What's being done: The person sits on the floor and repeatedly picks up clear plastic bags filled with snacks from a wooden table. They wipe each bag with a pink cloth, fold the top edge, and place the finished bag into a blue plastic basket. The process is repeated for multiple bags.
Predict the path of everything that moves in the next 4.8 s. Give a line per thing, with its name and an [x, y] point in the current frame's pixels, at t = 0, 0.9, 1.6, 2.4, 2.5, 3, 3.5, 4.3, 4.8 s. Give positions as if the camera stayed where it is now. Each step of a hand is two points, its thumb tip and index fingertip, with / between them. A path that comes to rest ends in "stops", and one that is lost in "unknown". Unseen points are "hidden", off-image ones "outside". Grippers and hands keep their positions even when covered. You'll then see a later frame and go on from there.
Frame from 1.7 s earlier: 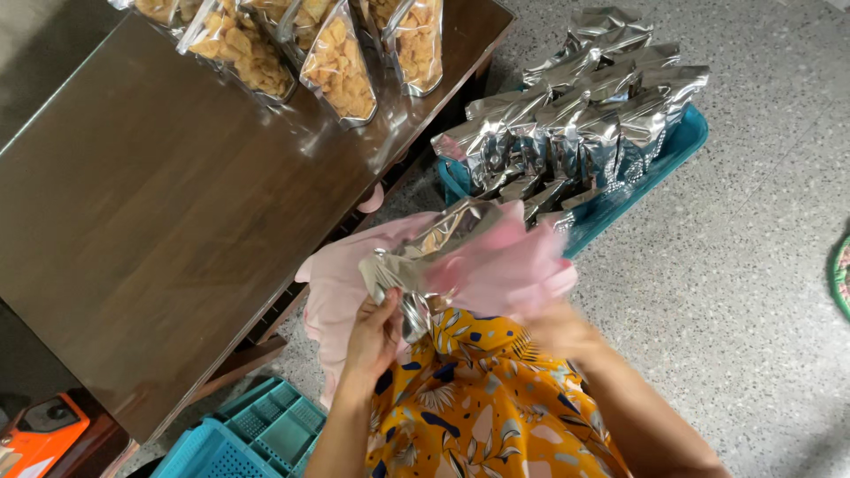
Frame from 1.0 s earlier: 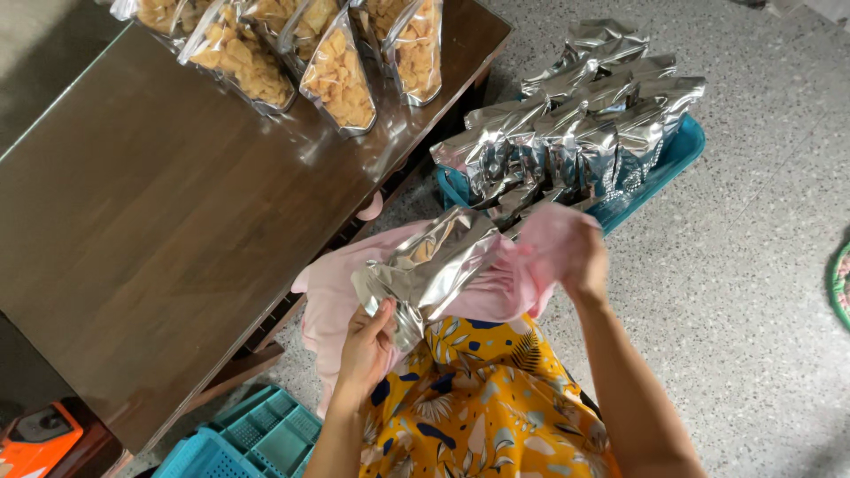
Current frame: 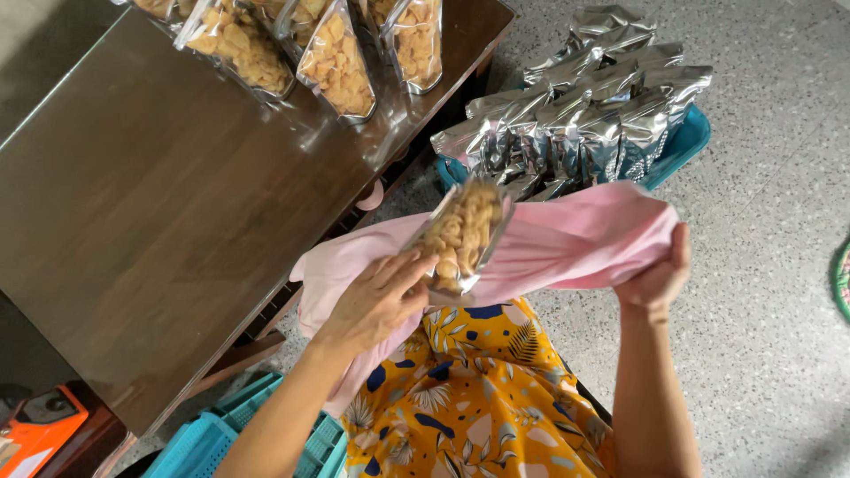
pink cloth: [511, 252] [402, 270] [435, 266] [451, 264] [429, 262] [433, 281] [417, 280] [365, 271] [368, 272]
clear-front foil snack bag: [461, 236] [424, 234] [421, 259] [436, 251] [422, 253] [412, 244] [436, 269] stops
left hand: [410, 304]/[413, 294] [379, 268]/[394, 254] [390, 286]/[383, 266] [395, 285]/[392, 273] [399, 291]/[397, 282] [355, 267]/[339, 249] [473, 216]/[483, 213] [447, 208]/[451, 205] [443, 204]/[440, 201]
right hand: [675, 223]/[642, 204] [405, 296]/[401, 272] [457, 309]/[447, 271] [512, 265]/[506, 251] [442, 312]/[448, 294] [548, 183]/[516, 179] [507, 251]/[507, 251] [465, 206]/[475, 207] [522, 271]/[528, 278]

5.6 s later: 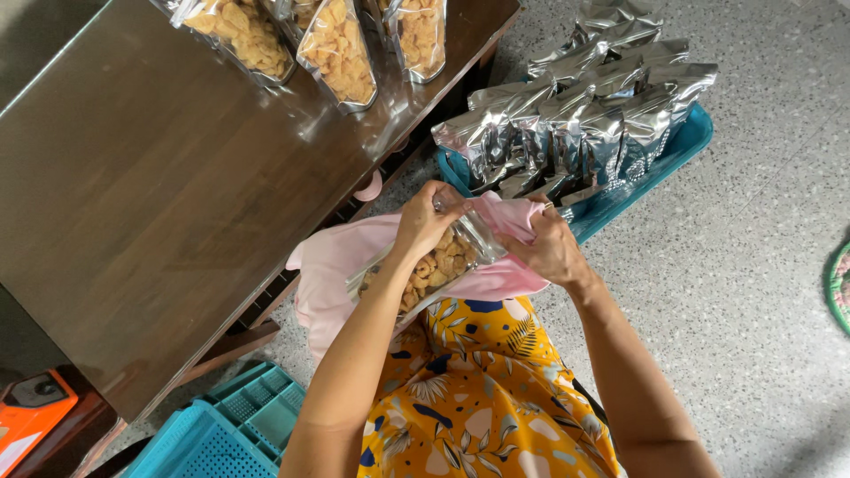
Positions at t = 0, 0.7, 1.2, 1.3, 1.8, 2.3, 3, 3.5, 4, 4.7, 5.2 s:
pink cloth: [365, 263] [361, 262] [365, 265] [366, 263] [370, 263] [374, 264] [414, 287] stops
clear-front foil snack bag: [432, 266] [437, 264] [443, 271] [445, 272] [443, 277] [434, 292] [242, 146] [258, 73] [258, 56] stops
clear-front foil snack bag: [645, 129] [645, 129] [645, 129] [645, 129] [645, 129] [645, 129] [645, 129] [645, 129] [645, 129] [659, 124] [608, 170]
left hand: [468, 209]/[451, 193] [453, 207]/[455, 192] [459, 204]/[459, 202] [459, 203]/[459, 203] [467, 211]/[465, 210] [469, 236]/[469, 232] [190, 147]/[194, 136] [219, 74]/[216, 63] [384, 144]/[392, 160] [523, 199]/[517, 190] [588, 232]/[554, 162]
right hand: [503, 235]/[504, 216] [471, 215]/[474, 206] [465, 216]/[463, 214] [473, 227]/[475, 225] [502, 270]/[510, 270] [556, 280]/[562, 277] [254, 90]/[244, 83] [273, 18]/outside [632, 173]/[633, 172] [648, 147]/[647, 147] [601, 172]/[598, 173]

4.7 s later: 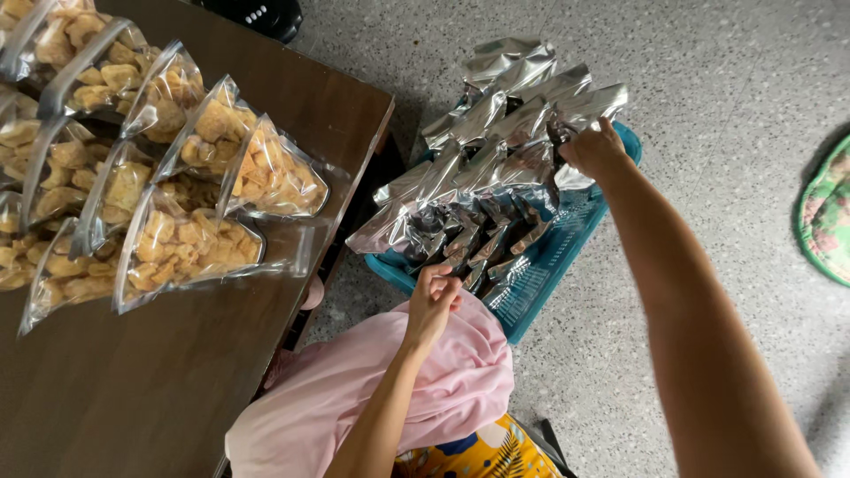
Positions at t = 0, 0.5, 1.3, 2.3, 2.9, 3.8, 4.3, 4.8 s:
pink cloth: [385, 392] [385, 392] [395, 377] [379, 415] outside outside [354, 414] [359, 417]
clear-front foil snack bag: [574, 153] [504, 326] [303, 430] [290, 476] [328, 457] outside outside hidden
left hand: [456, 281]/[449, 268] [518, 362]/[457, 289] [245, 449]/[244, 420] [331, 463]/[326, 436] [313, 458]/[317, 434] outside outside outside
right hand: [574, 163]/[574, 162] [516, 272]/[515, 268] [484, 296]/[507, 291] outside/[338, 464] [521, 366]/[495, 346] outside/[457, 440] [360, 346]/[359, 338] [368, 477]/[359, 448]

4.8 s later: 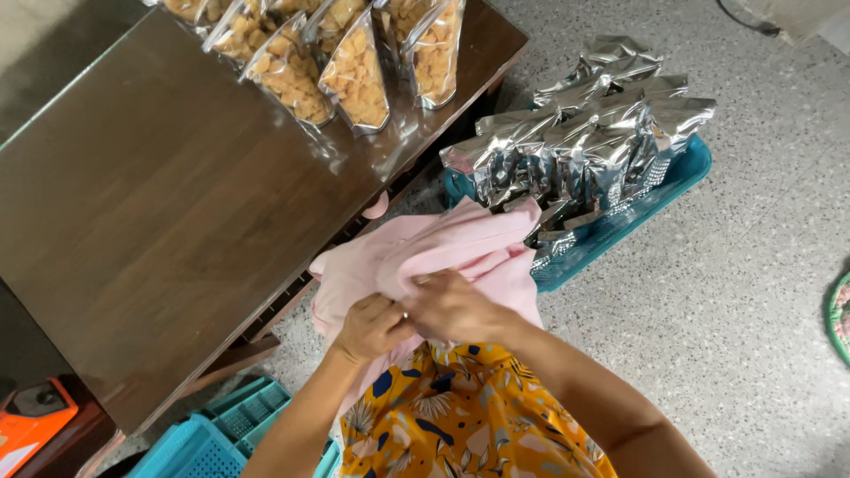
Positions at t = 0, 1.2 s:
pink cloth: [432, 266] [448, 270]
left hand: [414, 312]/[408, 320] [396, 293]/[397, 287]
right hand: [432, 302]/[429, 283] [515, 278]/[507, 265]

